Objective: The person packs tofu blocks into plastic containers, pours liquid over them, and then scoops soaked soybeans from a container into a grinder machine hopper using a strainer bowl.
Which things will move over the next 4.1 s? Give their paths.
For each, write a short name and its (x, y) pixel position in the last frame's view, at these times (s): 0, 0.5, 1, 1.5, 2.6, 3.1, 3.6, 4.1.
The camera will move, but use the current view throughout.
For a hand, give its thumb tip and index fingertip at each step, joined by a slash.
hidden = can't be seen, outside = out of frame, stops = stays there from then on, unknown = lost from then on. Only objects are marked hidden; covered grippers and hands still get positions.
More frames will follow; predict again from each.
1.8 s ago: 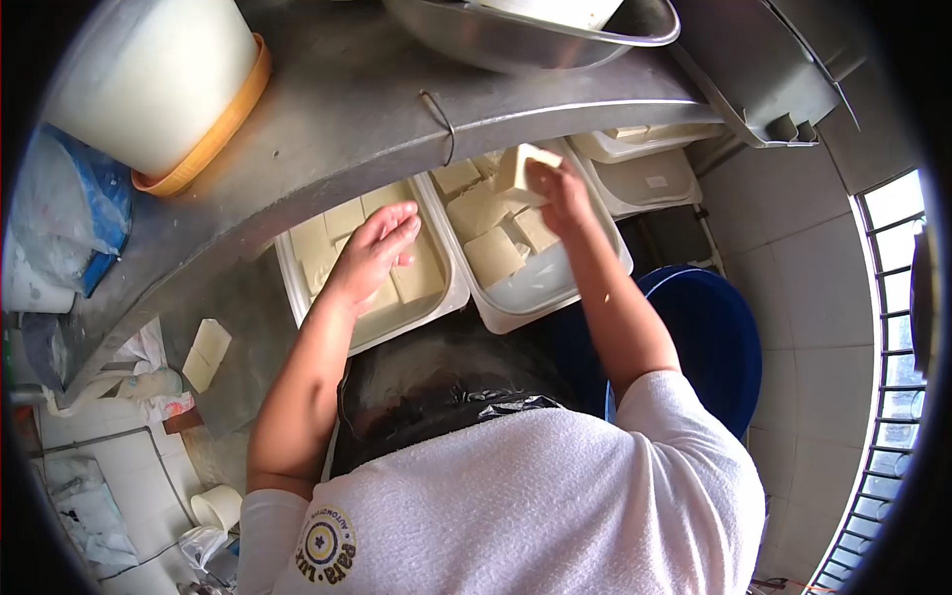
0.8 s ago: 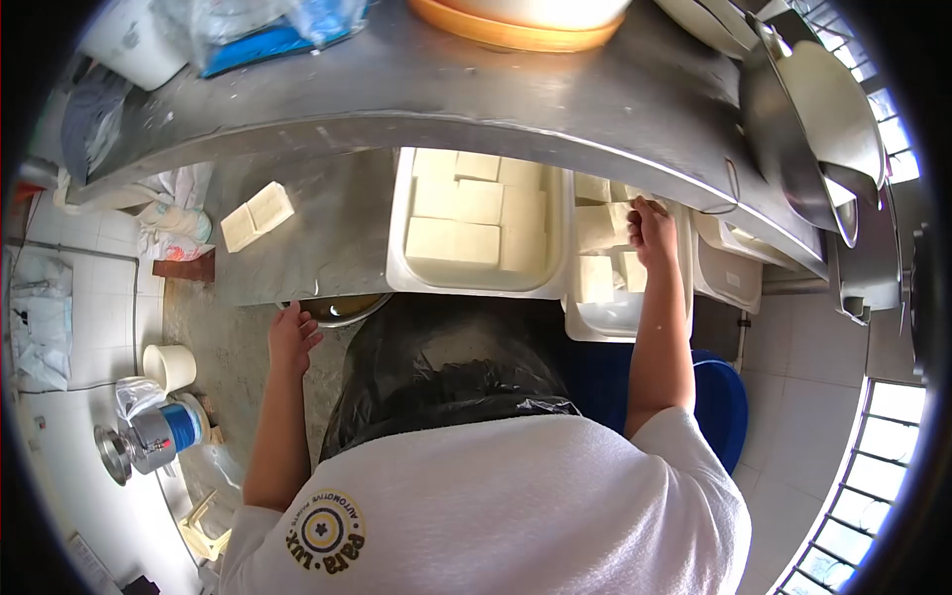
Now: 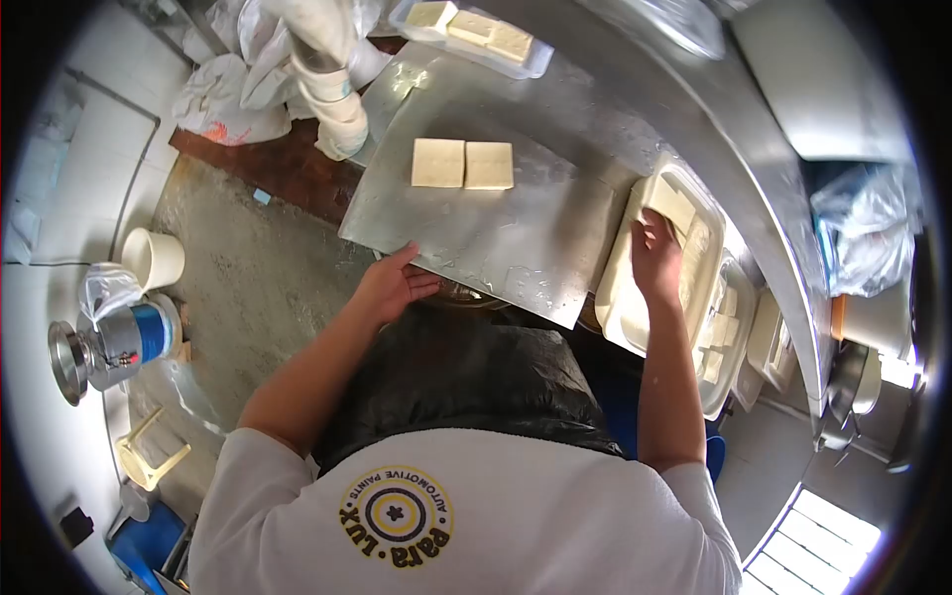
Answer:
flat metal sheet: (476, 208) (439, 206) (449, 207) (464, 213) (481, 227) stops
small clear plastic container of tofu: (473, 34) (472, 28) (511, 71) (568, 222) (562, 228) (563, 231) (555, 220) (555, 220)
left hand: (414, 245)/(428, 251) (395, 249)/(411, 258) (392, 252)/(407, 257) (394, 227)/(408, 231) (575, 197)/(559, 143) (586, 196)/(570, 146) (523, 229)/(519, 213) (480, 296)/(488, 251)
right hand: (635, 223)/(644, 209) (533, 60)/(542, 69) (580, 121)/(580, 122) (554, 299)/(562, 298) (555, 314)/(580, 281) (553, 316)/(576, 288) (663, 385)/(672, 379) (658, 494)/(657, 500)

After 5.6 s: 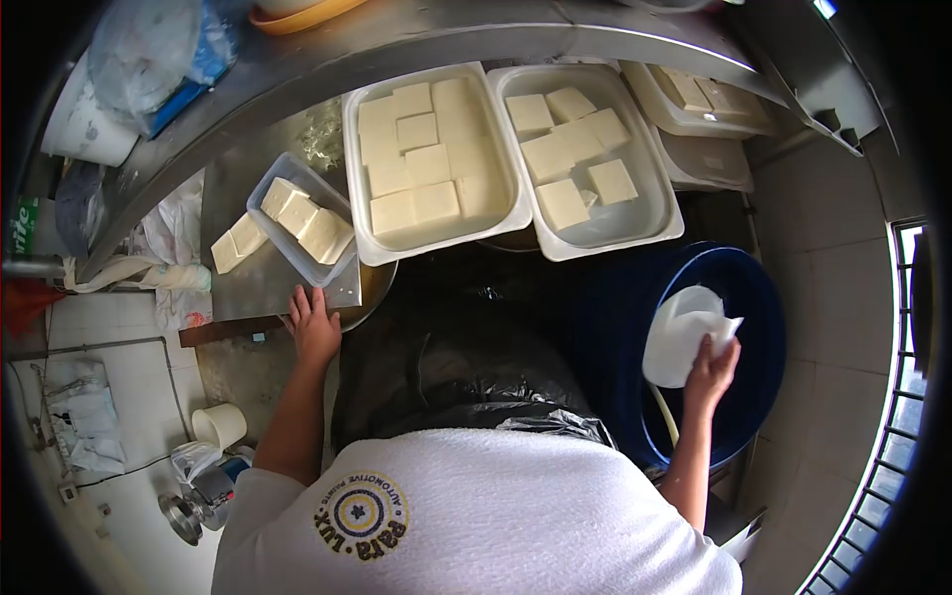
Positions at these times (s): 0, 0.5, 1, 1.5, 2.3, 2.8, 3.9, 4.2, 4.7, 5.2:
white cut-jug scoop: (687, 336) (671, 309) (422, 267) (404, 245) (474, 230) (687, 366) (681, 321) stops
tofu block: (247, 235) (247, 235) (247, 235) (247, 235) (247, 235) (247, 235) (382, 184) hidden hidden hidden
tofu block: (226, 253) (226, 253) (226, 253) (226, 253) (226, 253) (228, 263) (243, 236) (257, 240) (251, 247) (249, 223)
left hand: (335, 316)/(315, 287) (292, 288)/(271, 258) (305, 229)/(291, 194) (312, 234)/(293, 194) (252, 207)/(241, 190) (232, 264)/(224, 239) (241, 197)/(240, 186) (254, 205)/(250, 194) (259, 255)/(249, 233) (221, 202)/(251, 193)
right hand: (707, 338)/(719, 331) (639, 298)/(685, 263) (230, 257)/(235, 212) (230, 250)/(233, 218) (265, 206)/(250, 154) (621, 246)/(651, 225) (355, 152)/(363, 146) (386, 126)/(396, 115) (379, 140)/(394, 125) (243, 213)/(263, 194)

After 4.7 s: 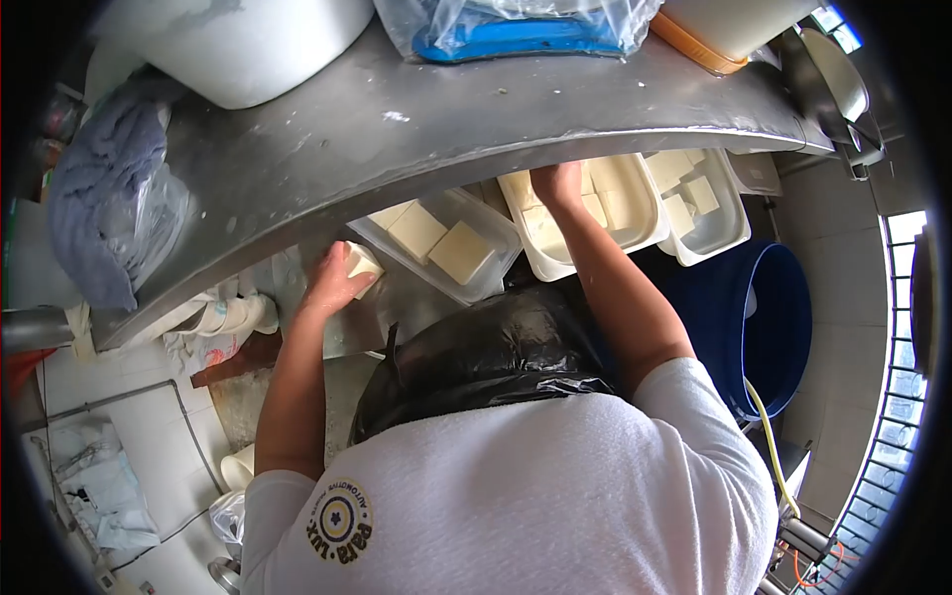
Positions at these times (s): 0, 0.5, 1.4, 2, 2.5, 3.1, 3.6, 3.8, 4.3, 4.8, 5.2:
flat metal sheet: (379, 302) (379, 302) (379, 302) (379, 302) (379, 302) (379, 302) (390, 257) (403, 274) (414, 300) (413, 271) (417, 262)
small clear plastic container of tofu: (439, 242) (439, 242) (439, 242) (406, 220) (329, 176) (290, 154) stops
white tub with a few tofu blocks: (699, 201) (699, 201) (699, 201) (699, 201) (699, 201) (699, 201) (699, 201) (699, 201) (693, 174) (687, 161) (683, 163)
tofu block: (361, 268) (425, 237) (519, 167) (556, 143) stops
left hand: (369, 277)/(344, 250) (379, 206)/(405, 197) (375, 287)/(338, 263) (391, 236)/(405, 243) (324, 177)/(333, 173) (389, 244)/(370, 225) (400, 311)/(400, 312) (395, 341)/(395, 344) (371, 370)/(369, 365) (335, 311)/(333, 308) (336, 290)/(329, 285)
right hand: (533, 147)/(541, 133) (423, 223)/(421, 199) (564, 135)/(573, 123) (568, 255)/(575, 232) (545, 286)/(566, 250) (544, 295)/(569, 248) (575, 296)/(579, 258) (594, 300)/(603, 262) (702, 227)/(705, 232) (693, 204)/(694, 218) (684, 183)/(687, 199)

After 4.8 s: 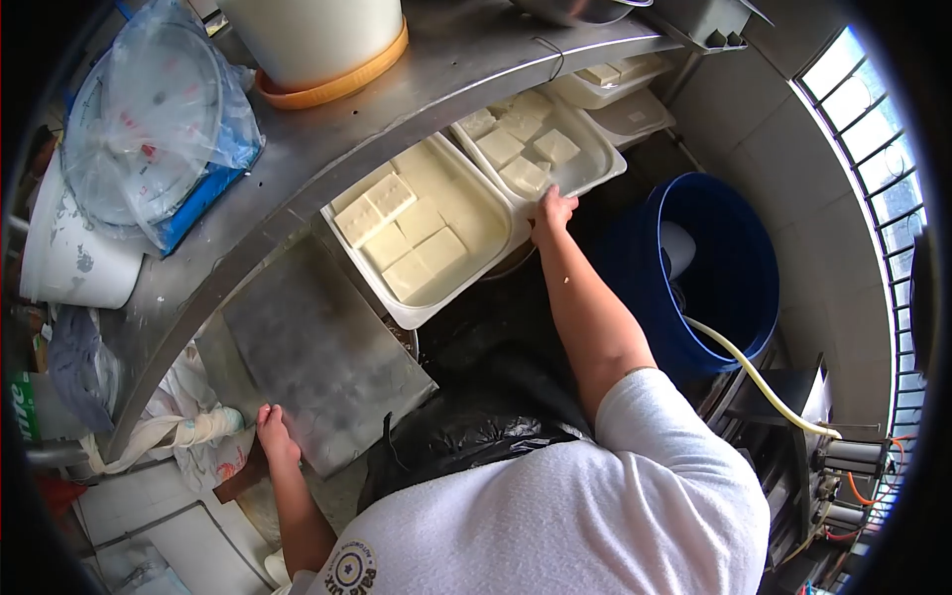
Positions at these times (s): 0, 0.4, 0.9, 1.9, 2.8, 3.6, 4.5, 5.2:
flat metal sheet: (324, 354) (321, 343) (401, 228) stops
white tub full of tofu: (416, 231) (416, 231) (427, 243) (418, 234) (466, 118) (481, 117) (454, 122) (459, 125)
left hand: (274, 405)/(273, 403) (271, 388)/(269, 385) (323, 294)/(326, 293) (327, 201)/(317, 210) (417, 73)/(410, 95) (425, 120)/(413, 125) (418, 117)/(411, 127) (430, 121)/(421, 130)
right hand: (553, 186)/(568, 196) (534, 169)/(555, 182) (501, 240)/(508, 239) (513, 182)/(517, 188) (556, 104)/(554, 108) (553, 114)/(560, 115) (624, 84)/(619, 91) (580, 67)/(592, 76)

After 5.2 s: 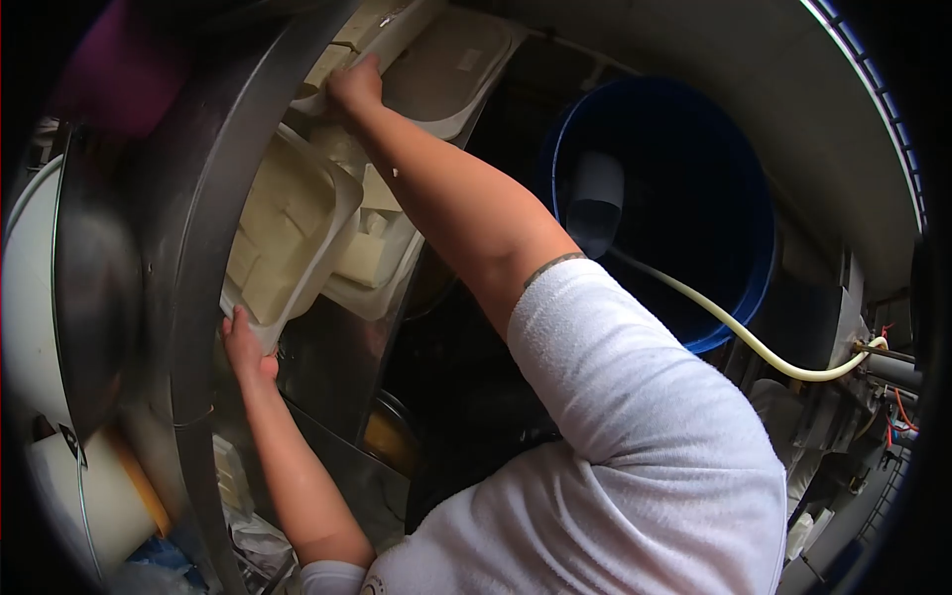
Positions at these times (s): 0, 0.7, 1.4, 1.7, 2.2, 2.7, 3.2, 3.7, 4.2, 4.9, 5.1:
white tub full of tofu: (283, 231) (317, 240) (357, 205) (364, 188) (374, 170) (363, 178) (352, 189) stops
white tub with stacked tofu: (357, 48) (305, 49) stops
left hand: (236, 303)/(242, 305) (260, 324)/(274, 320) (323, 300)/(324, 284) (355, 286)/(362, 277) (281, 299)/(306, 297) (282, 314)/(302, 311) (283, 326)/(293, 320) (285, 334)/(299, 331) (359, 468)/(321, 474) (368, 404)/(322, 378) (372, 403)/(322, 378)
right hand: (334, 74)/(363, 65) (345, 240)/(360, 200) (453, 148)/(439, 119) (468, 114)/(452, 92) (441, 70)/(432, 61) (423, 80)/(437, 64) (449, 86)/(457, 79) (455, 75)/(477, 71) (460, 357)/(456, 347) (530, 438)/(533, 426) (655, 294)/(664, 280)

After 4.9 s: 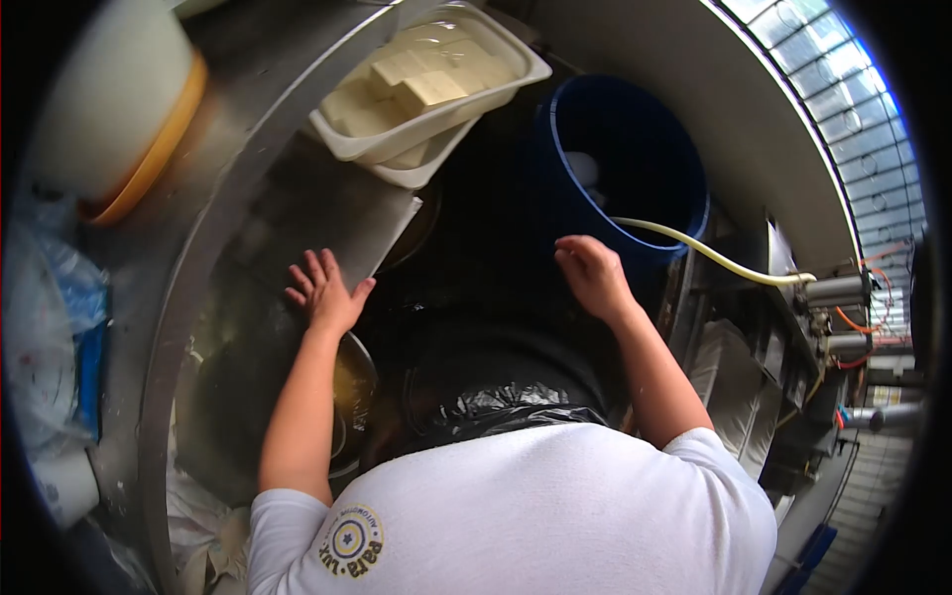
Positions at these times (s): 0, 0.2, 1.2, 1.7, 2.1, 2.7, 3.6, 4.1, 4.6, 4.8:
white cut-jug scoop: (582, 174) (582, 174) (582, 174) (560, 174) (548, 173) (615, 225) (298, 346) (209, 430) stops
left hand: (368, 282)/(324, 250) (372, 283)/(325, 249) (416, 378)/(405, 386) (434, 381)/(422, 386) (421, 383)/(412, 391) (383, 317)/(348, 302) (252, 466)/(237, 487) (328, 431)/(293, 437) (344, 317)/(307, 288) (346, 313)/(308, 285)
right hand: (562, 253)/(564, 244) (633, 175)/(637, 175) (554, 148)/(553, 138) (531, 203)/(534, 185) (539, 186)/(541, 188) (626, 151)/(610, 96) (246, 391)/(220, 335) (366, 387)/(368, 376) (488, 345)/(488, 338) (469, 334)/(464, 331)

